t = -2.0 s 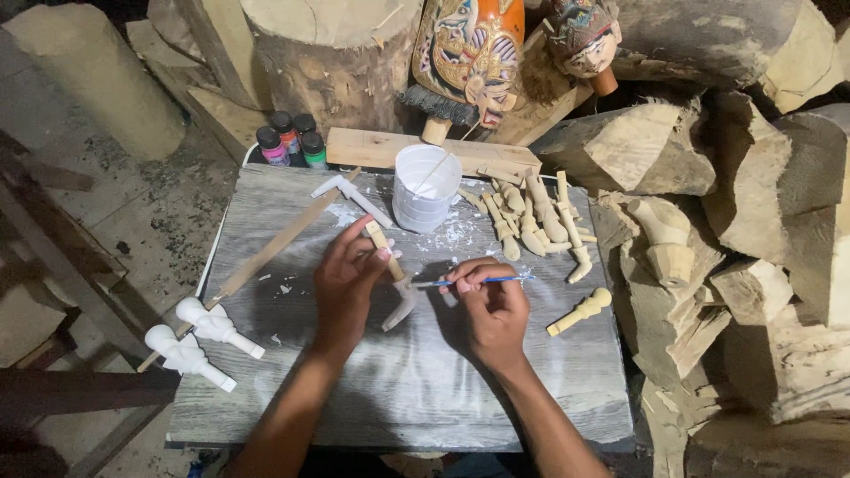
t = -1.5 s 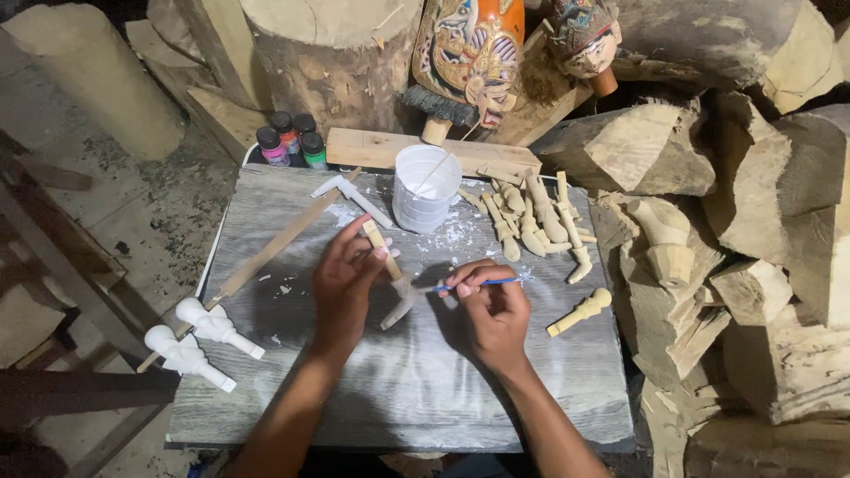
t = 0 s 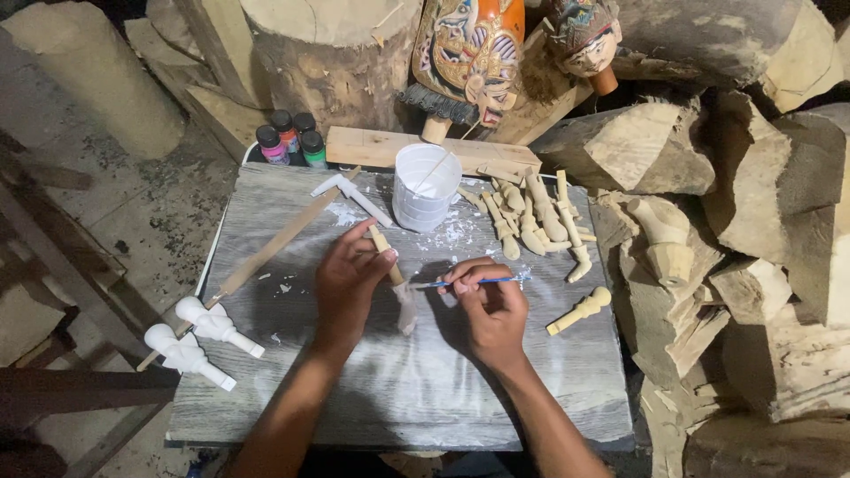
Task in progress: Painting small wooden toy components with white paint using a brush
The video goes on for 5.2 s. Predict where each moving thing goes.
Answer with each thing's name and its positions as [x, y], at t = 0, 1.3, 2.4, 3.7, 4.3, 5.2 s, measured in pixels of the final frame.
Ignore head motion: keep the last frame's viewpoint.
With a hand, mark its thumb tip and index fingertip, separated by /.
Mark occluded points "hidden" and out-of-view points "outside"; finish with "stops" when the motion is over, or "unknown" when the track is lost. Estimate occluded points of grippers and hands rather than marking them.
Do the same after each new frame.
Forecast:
thin blue paintbrush: [465, 283] [463, 286] [461, 293] stops
left hand: [392, 252]/[372, 221] [391, 253]/[374, 223] [388, 250]/[374, 242] stops
right hand: [459, 282]/[465, 285] [456, 288]/[463, 291] [450, 292]/[457, 296] [448, 297]/[453, 304] [443, 301]/[449, 309] [443, 294]/[448, 303]

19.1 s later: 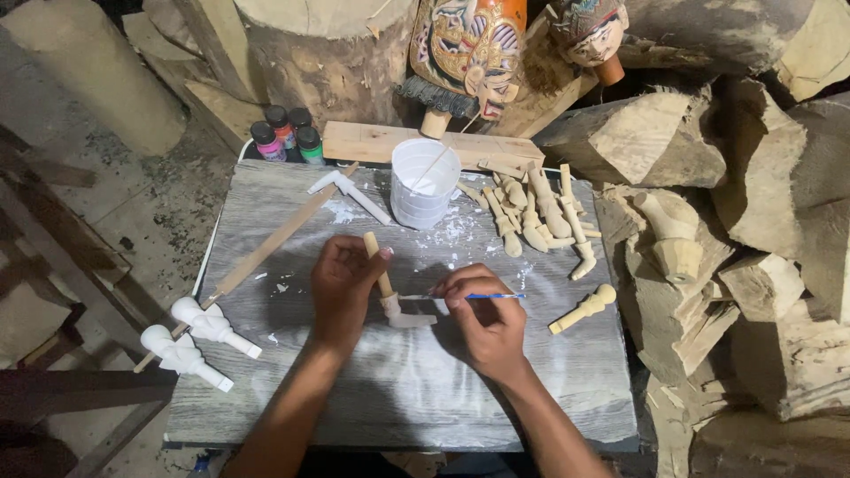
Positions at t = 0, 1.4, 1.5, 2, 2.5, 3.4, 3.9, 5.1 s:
bent wooden puppet limb, half painted white: [385, 288] [389, 286] [389, 285] [390, 283] [390, 283] [394, 280] [395, 275] [391, 265]
thin blue paintbrush: [461, 296] [461, 294] [460, 295] [463, 293] [462, 294] [468, 289] [465, 281] [484, 281]
right hand: [448, 294]/[449, 299] [451, 292]/[452, 291] [450, 292]/[449, 292] [451, 291]/[450, 298] [451, 293]/[450, 296] [456, 285]/[459, 282] [458, 280]/[469, 258] [472, 279]/[481, 274]

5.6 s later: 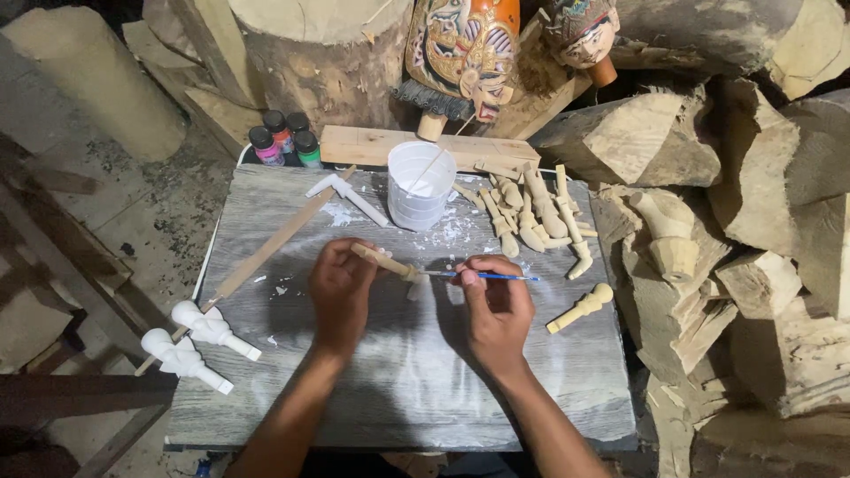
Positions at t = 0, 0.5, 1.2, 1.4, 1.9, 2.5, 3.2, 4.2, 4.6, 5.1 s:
bent wooden puppet limb, half painted white: [393, 266] [406, 254] [424, 252] [426, 254] [430, 254] [429, 246] [424, 244] [424, 244] [416, 246] [396, 237]
thin blue paintbrush: [479, 275] [491, 271] [498, 270] [505, 271] [510, 272] [503, 267] [488, 272] [492, 279] [508, 276] [540, 211]
left hand: [377, 257]/[367, 247] [387, 258]/[374, 245] [405, 268]/[395, 258] [413, 274]/[403, 264] [412, 275]/[400, 269] [418, 274]/[402, 278] [426, 280]/[417, 257] [424, 283]/[415, 257] [419, 283]/[409, 259] [406, 277]/[391, 256]
right hand: [469, 274]/[476, 269] [486, 267]/[492, 265] [492, 264]/[499, 266] [497, 261]/[504, 266] [501, 263]/[507, 266] [494, 260]/[499, 265] [477, 265]/[481, 268] [484, 273]/[489, 274] [496, 266]/[503, 268] [532, 207]/[536, 200]

